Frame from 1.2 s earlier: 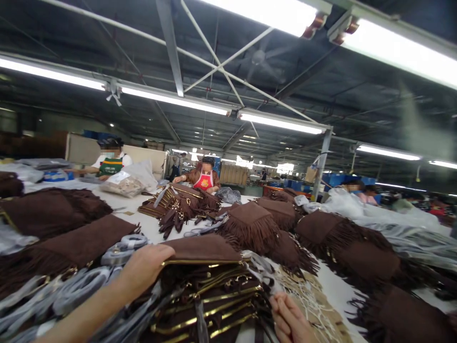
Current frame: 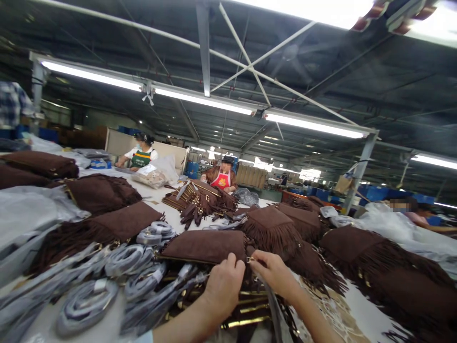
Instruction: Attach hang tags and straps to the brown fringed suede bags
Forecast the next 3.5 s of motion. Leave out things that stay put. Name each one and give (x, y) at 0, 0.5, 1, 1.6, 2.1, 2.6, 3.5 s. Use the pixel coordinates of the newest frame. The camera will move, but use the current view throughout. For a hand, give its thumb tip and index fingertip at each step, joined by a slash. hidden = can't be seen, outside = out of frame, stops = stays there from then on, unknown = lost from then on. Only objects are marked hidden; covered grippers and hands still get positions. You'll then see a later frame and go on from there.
brown fringed suede bag: (205, 247) (219, 250) (233, 244) (220, 259) stops
plastic-wrapped wrist strap: (275, 310) (292, 319) (291, 323) (289, 329) stops
coiled plastic-wrapped shoulder strap: (145, 282) (145, 282) (145, 282) (145, 282) (153, 278) (131, 274) hidden
left hand: (232, 280)/(239, 276) (172, 253)/(177, 258) (213, 230)/(209, 235) (168, 268)/(164, 267) (143, 297)/(147, 290) (112, 286)/(134, 269) (173, 274)/(172, 293)
right hand: (252, 262)/(255, 273) (268, 270)/(273, 280) (246, 280)/(228, 262) (205, 311)/(204, 330) unknown

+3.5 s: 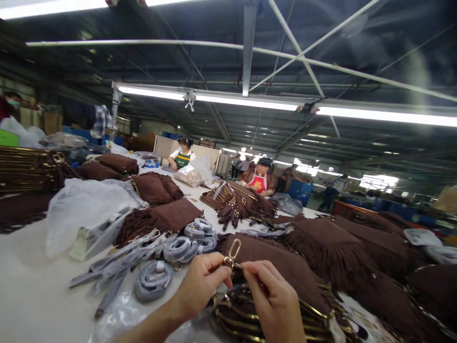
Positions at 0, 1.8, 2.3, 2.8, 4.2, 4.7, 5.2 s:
brown fringed suede bag: (278, 267) (278, 267) (276, 264) (291, 269) (261, 251) (260, 253) (260, 255)
left hand: (230, 271)/(230, 289) outside (256, 264)/(255, 268) (267, 245)/(264, 248) unknown

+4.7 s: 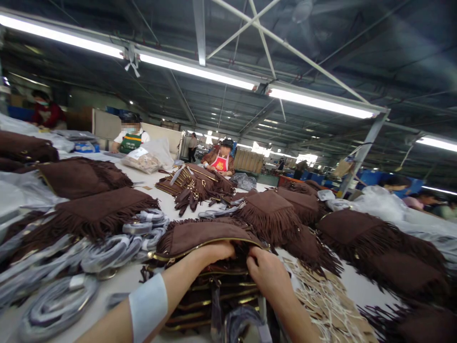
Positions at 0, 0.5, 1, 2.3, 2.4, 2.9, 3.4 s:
brown fringed suede bag: (207, 237) (206, 239) (206, 238) (205, 248) stops
coiled plastic-wrapped shoulder strap: (245, 327) (245, 327) (245, 327) (225, 324) (227, 322) (226, 318) (226, 325)
left hand: (237, 256)/(241, 256) (237, 251)/(241, 252) (234, 249)/(240, 247) (265, 286)/(264, 282) (264, 281)/(263, 280) (263, 278)/(263, 284) (258, 278)/(261, 274)
right hand: (253, 256)/(248, 264) (250, 257)/(244, 262) (252, 256)/(248, 266) (282, 245)/(262, 237) (287, 243)/(265, 237) (268, 268)/(265, 257) (269, 284)/(267, 283)

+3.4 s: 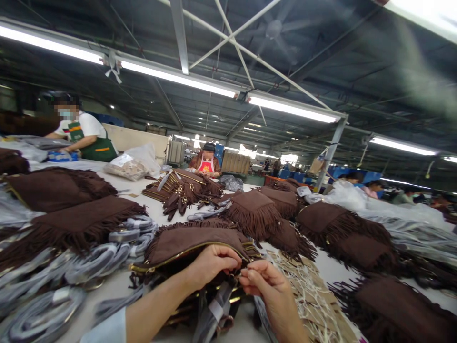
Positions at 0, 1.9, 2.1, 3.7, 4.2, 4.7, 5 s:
brown fringed suede bag: (193, 244) (215, 246) (220, 241) (206, 257) (199, 250) (182, 242) (188, 241)
coiled plastic-wrapped shoulder strap: (214, 314) (249, 313) (216, 299) hidden hidden hidden hidden
left hand: (239, 266)/(243, 264) (193, 240)/(190, 246) (201, 237)/(197, 242) (190, 298)/(185, 268) (176, 293)/(165, 317) (125, 249)/(125, 251) (162, 264)/(176, 252)
right hand: (248, 270)/(248, 270) (240, 292)/(236, 277) (219, 281)/(216, 264) (224, 260)/(218, 260) (173, 305)/(184, 290) (260, 260)/(260, 269) (303, 330)/(292, 322)

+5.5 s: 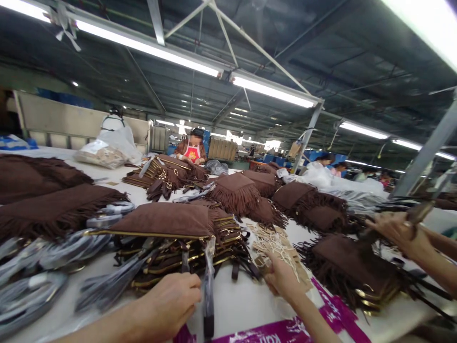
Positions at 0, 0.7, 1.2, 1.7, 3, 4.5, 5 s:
brown fringed suede bag: (163, 221) (163, 221) (163, 221) (163, 221) (164, 221) (174, 219) (176, 217)
plastic-wrapped wrist strap: (208, 291) (208, 291) (208, 291) (221, 276) (221, 256) (208, 253) (212, 250)
kraft hang tag with white string: (263, 263) (276, 242) (248, 310) (250, 287) (233, 258) (223, 253) (222, 251)
left hand: (192, 305)/(194, 318) (272, 269)/(273, 254) (238, 283)/(239, 296) (220, 235)/(214, 247) (204, 242)/(209, 236) (195, 237)/(199, 238) (202, 227)/(199, 231)
right hand: (273, 278)/(263, 256) (283, 248)/(275, 240) (250, 273)/(242, 252) (231, 249)/(233, 262) (224, 236)/(222, 242) (206, 232)/(205, 238) (210, 236)/(204, 227)

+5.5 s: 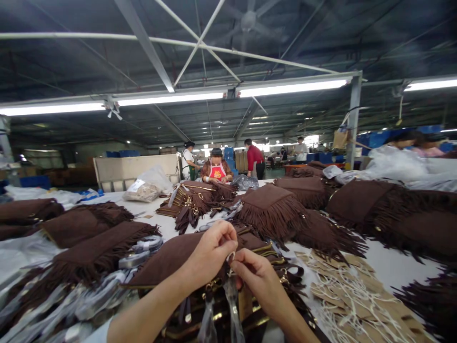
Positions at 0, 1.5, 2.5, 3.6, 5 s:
brown fringed suede bag: (179, 258) (179, 258) (179, 258) (178, 260) (104, 253)
kraft hang tag with white string: (245, 303) (251, 312) (249, 276) (265, 309) hidden
left hand: (234, 244)/(233, 245) (232, 266)/(232, 270) (243, 283)/(254, 267) (252, 333)/(251, 241) (107, 244)/(105, 242)
right hand: (231, 260)/(235, 273) (237, 264)/(242, 278) (246, 275)/(249, 268) (234, 310)/(226, 284) unknown

